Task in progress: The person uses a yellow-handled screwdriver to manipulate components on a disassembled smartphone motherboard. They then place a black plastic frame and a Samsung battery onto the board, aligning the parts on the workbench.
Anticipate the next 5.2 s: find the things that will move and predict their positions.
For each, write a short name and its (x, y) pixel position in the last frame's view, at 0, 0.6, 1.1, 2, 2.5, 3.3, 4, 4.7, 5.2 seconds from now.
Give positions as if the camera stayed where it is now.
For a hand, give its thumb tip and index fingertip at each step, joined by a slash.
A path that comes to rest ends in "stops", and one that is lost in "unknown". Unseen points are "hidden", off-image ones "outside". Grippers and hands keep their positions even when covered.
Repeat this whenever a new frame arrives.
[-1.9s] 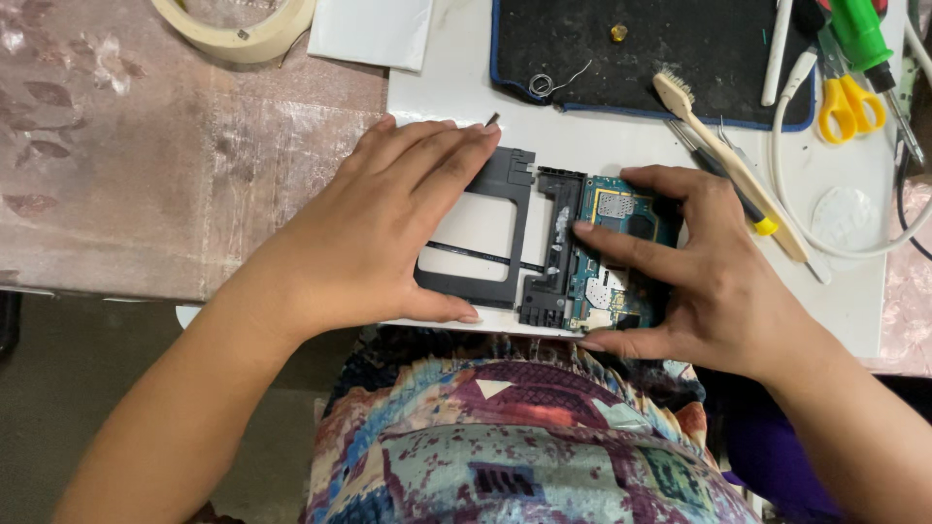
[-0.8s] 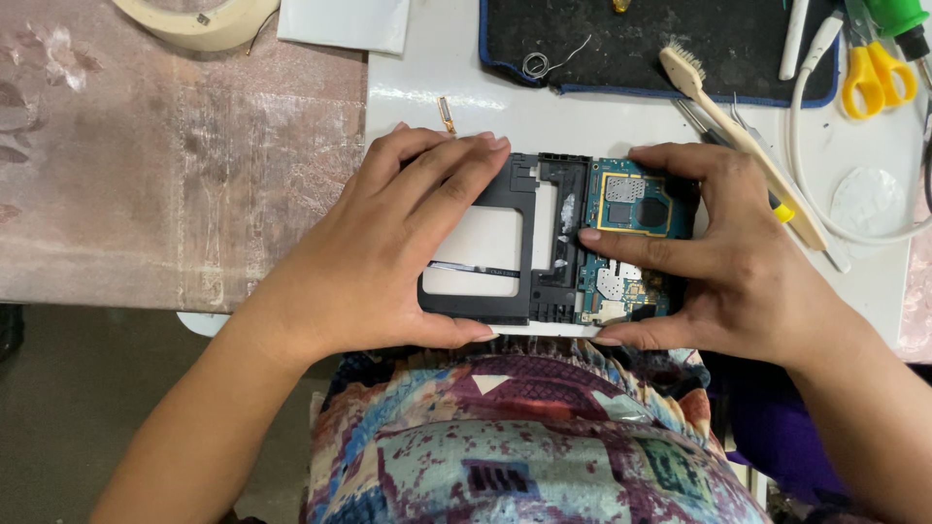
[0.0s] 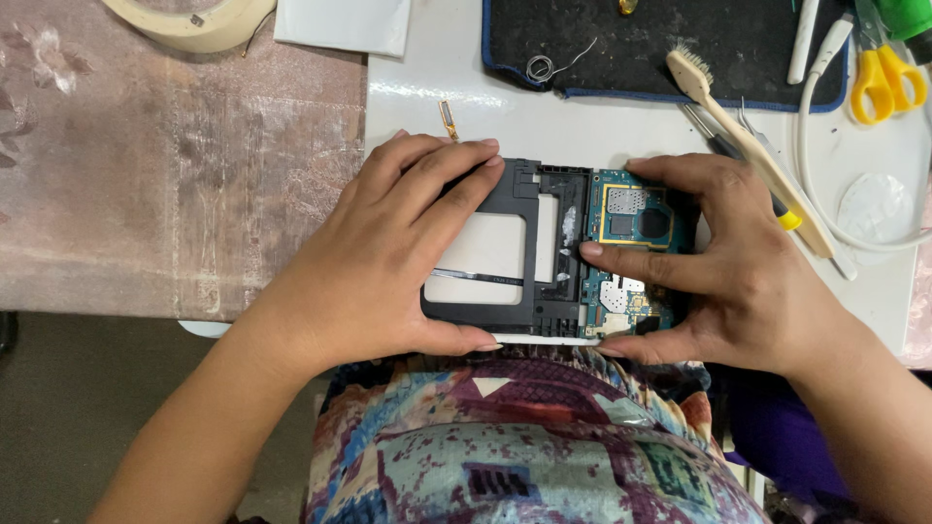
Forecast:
black plastic phone frame: (478, 245) (479, 243) (479, 244) (479, 249) (479, 251) (373, 189) (451, 222) (474, 258) (476, 256)
left hand: (486, 349)/(488, 167) (486, 350)/(491, 168) (483, 354)/(500, 171) (480, 350)/(501, 182) (483, 352)/(508, 185) (421, 276)/(426, 211) (474, 199)/(469, 117) (488, 334)/(489, 179) (493, 335)/(486, 205)

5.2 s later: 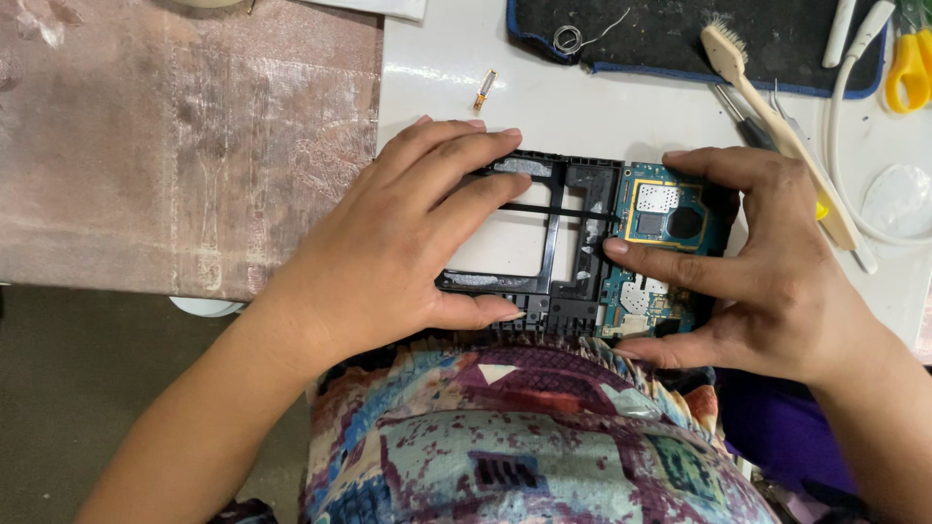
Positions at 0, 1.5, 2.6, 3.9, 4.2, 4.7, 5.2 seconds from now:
black plastic phone frame: (498, 239) (506, 249) (506, 248) (519, 209) (518, 209) (519, 212) (522, 216)
smartphone motherboard assembly: (651, 249) (653, 251) (645, 255) (664, 228) stops
left hand: (511, 321)/(511, 185) (513, 357)/(485, 228) (512, 354)/(516, 179) (515, 348)/(486, 138) (516, 346)/(477, 182) (513, 306)/(481, 155) (553, 365)/(542, 328)
right hand: (631, 352)/(620, 250) (634, 354)/(623, 254) (637, 357)/(617, 256) (643, 349)/(687, 168) (637, 345)/(658, 191) (640, 343)/(658, 192) (644, 352)/(676, 180)

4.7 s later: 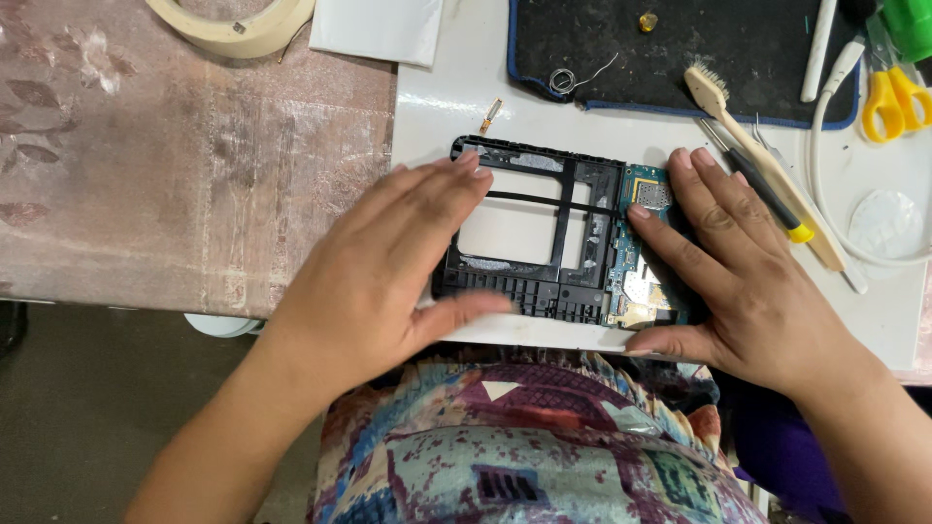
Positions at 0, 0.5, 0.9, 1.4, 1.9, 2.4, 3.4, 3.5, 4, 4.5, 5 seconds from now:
black plastic phone frame: (513, 230) (515, 233) (515, 233) (515, 233) (515, 233) (515, 233) (509, 249) (506, 248) (483, 288) (489, 285) (509, 281)
white Samsung battery: (374, 28) (374, 28) (374, 28) outside (533, 122) (628, 260) (708, 235) (690, 241) (544, 224) (541, 222) (532, 215)
smartphone motherboard assembly: (641, 247) (645, 250) (647, 250) (653, 252) (644, 310) (644, 310) (644, 310) (644, 310) (644, 310) (644, 310) (632, 241)
left hand: (508, 316)/(477, 179) (546, 367)/(535, 333) (552, 361)/(562, 293) (439, 61)/outside (393, 66)/outside (630, 272)/(625, 222) (521, 213)/(510, 198) (513, 191)/(502, 181) (482, 144)/(480, 140) (473, 313)/(491, 151) (492, 286)/(485, 145)
right hand: (629, 353)/(640, 211) (633, 361)/(655, 201) (640, 369)/(668, 197) (643, 369)/(677, 194) (718, 306)/(782, 175) (666, 278)/(689, 271) (804, 202)/(792, 174) (785, 206)/(768, 176) (610, 193)/(599, 163) (586, 275)/(592, 156) (579, 300)/(592, 162)

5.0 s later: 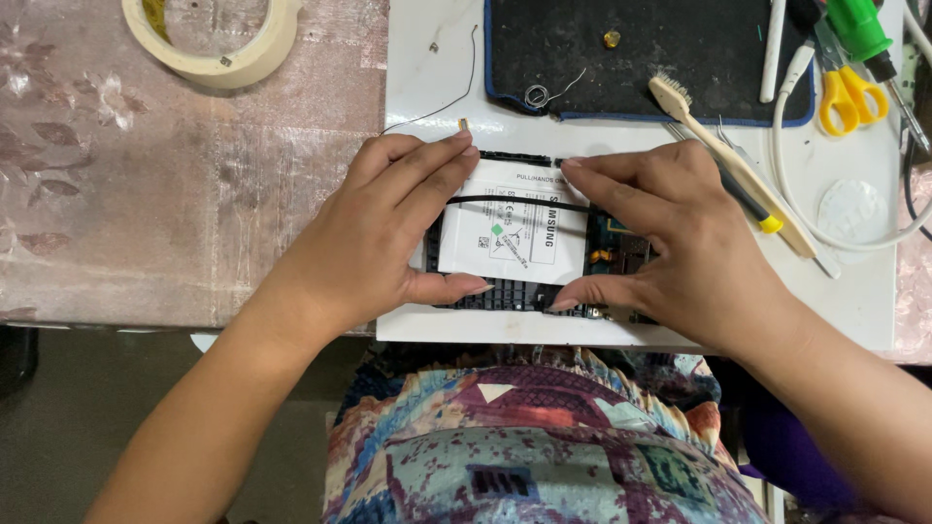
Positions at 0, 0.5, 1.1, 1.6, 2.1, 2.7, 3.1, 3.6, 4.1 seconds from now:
black plastic phone frame: (495, 290) (495, 288) (512, 287) (531, 297) (497, 297) (493, 290) (444, 252) stops
smartphone motherboard assembly: (612, 245) (610, 242) (641, 245) (631, 256) (622, 262) (617, 255) stops
left hand: (481, 295)/(465, 159) (471, 310)/(468, 151) (508, 329)/(492, 273) (529, 366)/(523, 259) (501, 329)/(455, 189) (516, 336)/(477, 192) (583, 327)/(572, 250) (574, 289)/(587, 253) (580, 281)/(591, 263)
right hand: (567, 305)/(568, 170) (564, 300)/(575, 198) (685, 260)/(708, 209) (617, 346)/(633, 251) (618, 356)/(643, 239) (610, 344)/(634, 238) (607, 345)/(632, 244) (610, 340)/(628, 254) (608, 337)/(627, 254)

